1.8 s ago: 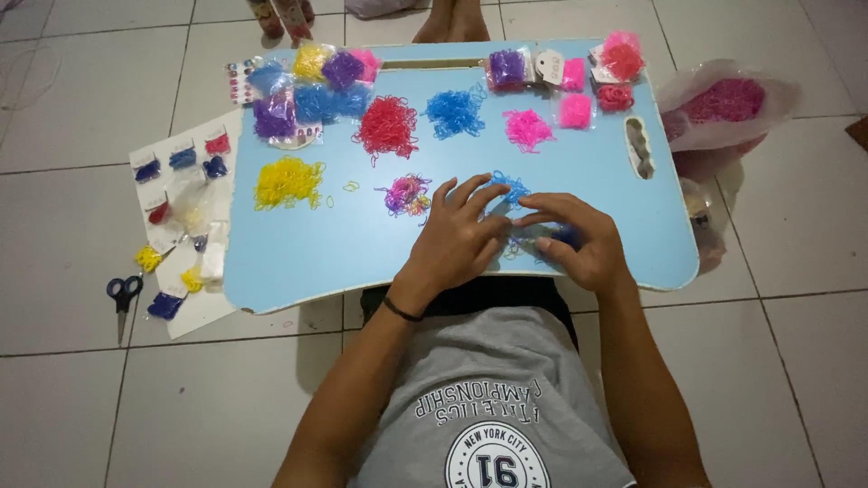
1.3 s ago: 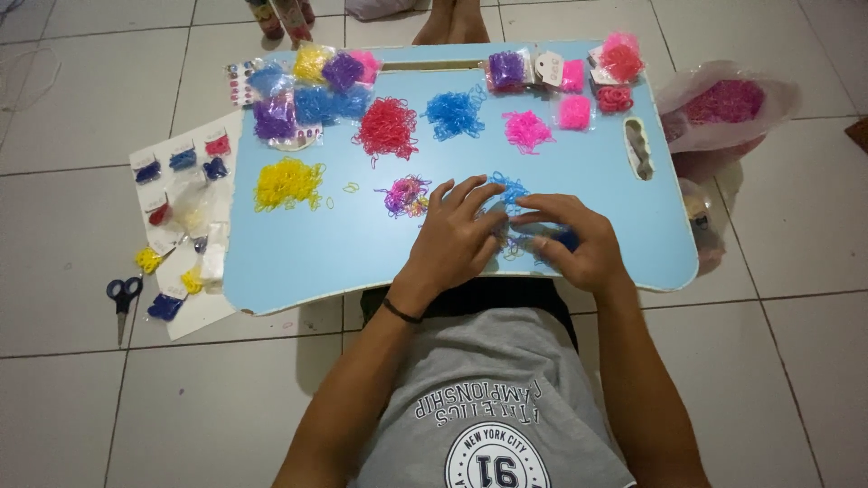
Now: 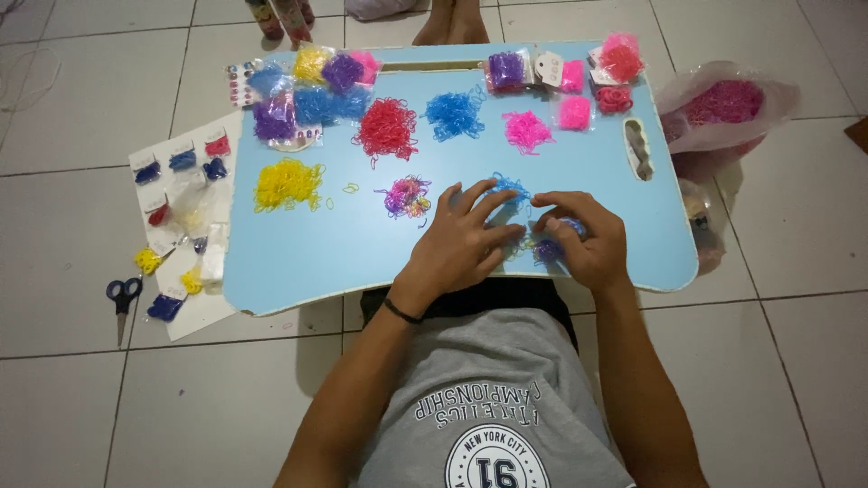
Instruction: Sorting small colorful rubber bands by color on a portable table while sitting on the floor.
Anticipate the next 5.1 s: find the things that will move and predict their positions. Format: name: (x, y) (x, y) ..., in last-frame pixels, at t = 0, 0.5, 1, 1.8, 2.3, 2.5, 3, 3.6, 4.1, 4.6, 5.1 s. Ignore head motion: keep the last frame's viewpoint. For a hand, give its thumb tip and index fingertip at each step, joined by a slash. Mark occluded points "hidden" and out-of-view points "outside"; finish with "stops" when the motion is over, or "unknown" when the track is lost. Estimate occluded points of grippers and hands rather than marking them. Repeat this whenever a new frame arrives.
blue and purple rubber band clump: (553, 244) (553, 244) (553, 244) (553, 244) (554, 243) (556, 241) (549, 226) (553, 216) stops
purple and yellow rubber band clump: (518, 247) (510, 245) (511, 247) (508, 246) (508, 246) (502, 243) (482, 236) (470, 232) (466, 232) (469, 231) (484, 238)
left hand: (498, 251)/(518, 230) (505, 240)/(496, 229) (508, 241)/(504, 230) (500, 235)/(499, 223) (497, 237)/(497, 225) (483, 222)/(487, 206) (455, 203)/(462, 187) (441, 198)/(450, 184) (442, 198)/(448, 184) (450, 199)/(455, 193) (481, 223)/(477, 216)
right hand: (554, 221)/(542, 199) (556, 216)/(544, 195) (557, 214)/(544, 195) (552, 215)/(541, 192) (583, 205)/(567, 192) (584, 218)/(583, 194) (538, 229)/(558, 186) (486, 248)/(483, 236) (474, 248)/(481, 239) (486, 240)/(491, 231) (500, 222)/(502, 214)

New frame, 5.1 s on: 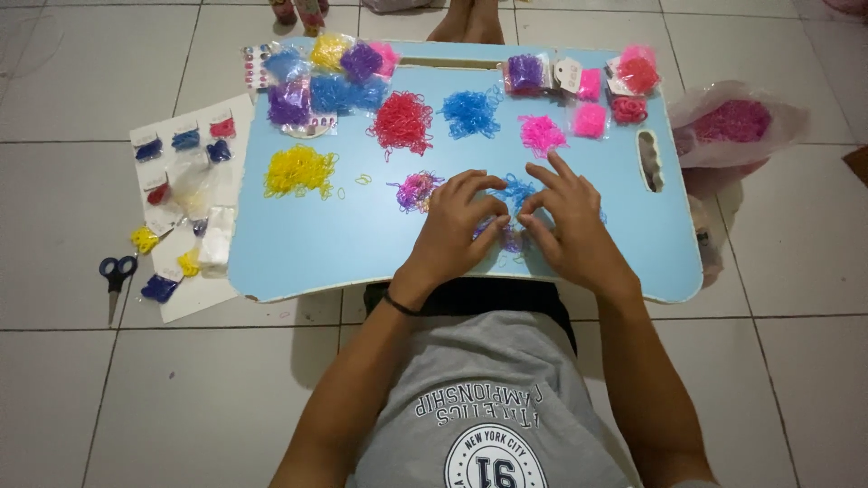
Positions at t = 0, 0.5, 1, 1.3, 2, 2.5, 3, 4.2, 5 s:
left hand: (505, 222)/(502, 214) (505, 220)/(504, 208) (499, 213)/(496, 207) (502, 212)/(499, 204) (488, 195)/(494, 184) (477, 189)/(486, 179) stops
right hand: (524, 222)/(527, 214) (520, 220)/(523, 214) (532, 210)/(533, 201) (512, 217)/(516, 209) (544, 239)/(540, 215) (558, 222)/(546, 203) (547, 227)/(538, 210) (563, 217)/(539, 184) (542, 228)/(529, 213)

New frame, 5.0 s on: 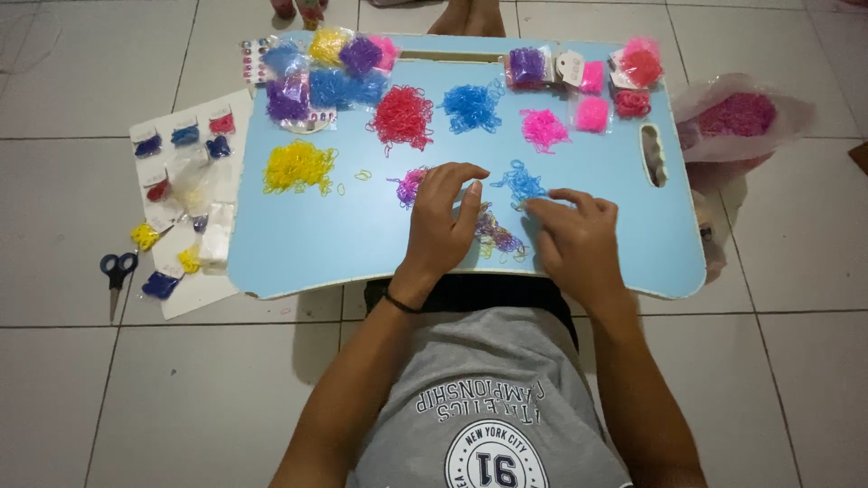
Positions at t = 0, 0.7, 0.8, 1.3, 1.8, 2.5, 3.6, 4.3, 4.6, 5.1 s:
left hand: (475, 186)/(482, 175) (477, 189)/(484, 178) (478, 187)/(484, 179) (478, 187)/(484, 178) (476, 188)/(483, 179) (474, 188)/(481, 180) (348, 178)/(355, 162) (368, 179)/(376, 167) (367, 179)/(374, 168) (375, 174)/(384, 163)
right hand: (542, 226)/(528, 210) (558, 229)/(545, 217) (550, 233)/(535, 215) (519, 214)/(522, 207) (536, 201)/(537, 194) (553, 236)/(549, 213) (422, 222)/(442, 174) (394, 209)/(392, 173) (396, 210)/(390, 189) (557, 229)/(597, 178)

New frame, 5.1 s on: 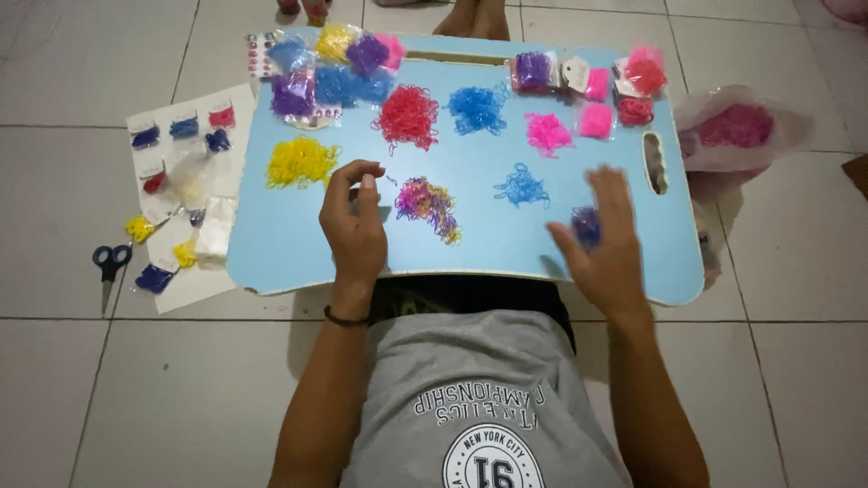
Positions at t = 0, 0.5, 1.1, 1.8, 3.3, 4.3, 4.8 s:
blue and purple rubber band clump: (586, 226) (586, 226) (586, 226) (586, 226) (586, 226) (569, 226) (532, 241)
left hand: (367, 179)/(376, 168) (381, 216)/(375, 214) (403, 224)/(398, 217) (410, 232)/(405, 224) (394, 224)/(392, 204) stops
right hand: (552, 228)/(590, 175) (476, 229)/(479, 202) (432, 244)/(424, 208) (423, 235)/(422, 220) (574, 194)/(585, 163) (569, 245)/(598, 197) (528, 249)/(531, 216)

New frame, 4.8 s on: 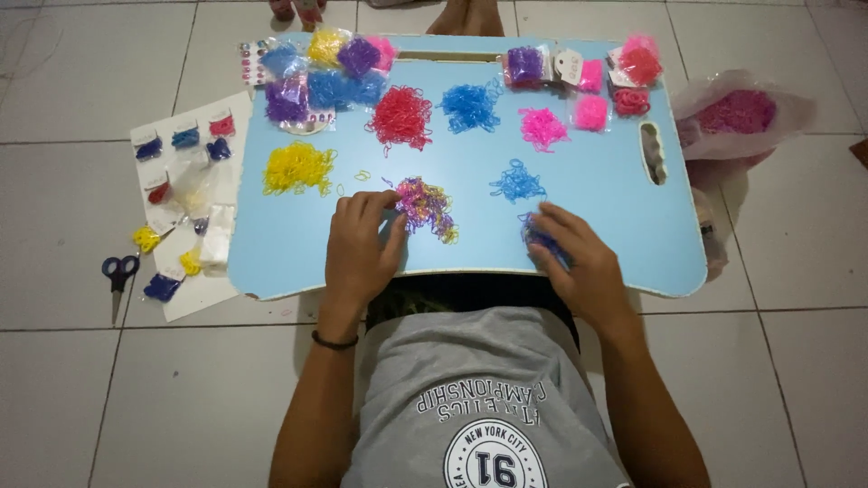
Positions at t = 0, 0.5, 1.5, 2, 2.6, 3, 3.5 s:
blue and purple rubber band clump: (541, 239) hidden hidden (522, 239) stops
left hand: (402, 217)/(397, 197) (403, 217)/(397, 197) (542, 266)/(560, 250) (522, 228)/(526, 215) stops
right hand: (533, 247)/(537, 214) (488, 250)/(480, 223) (586, 261)/(582, 229) (558, 255)/(541, 238) (559, 251)/(545, 231) (561, 248)/(547, 233) (582, 217)/(573, 203)

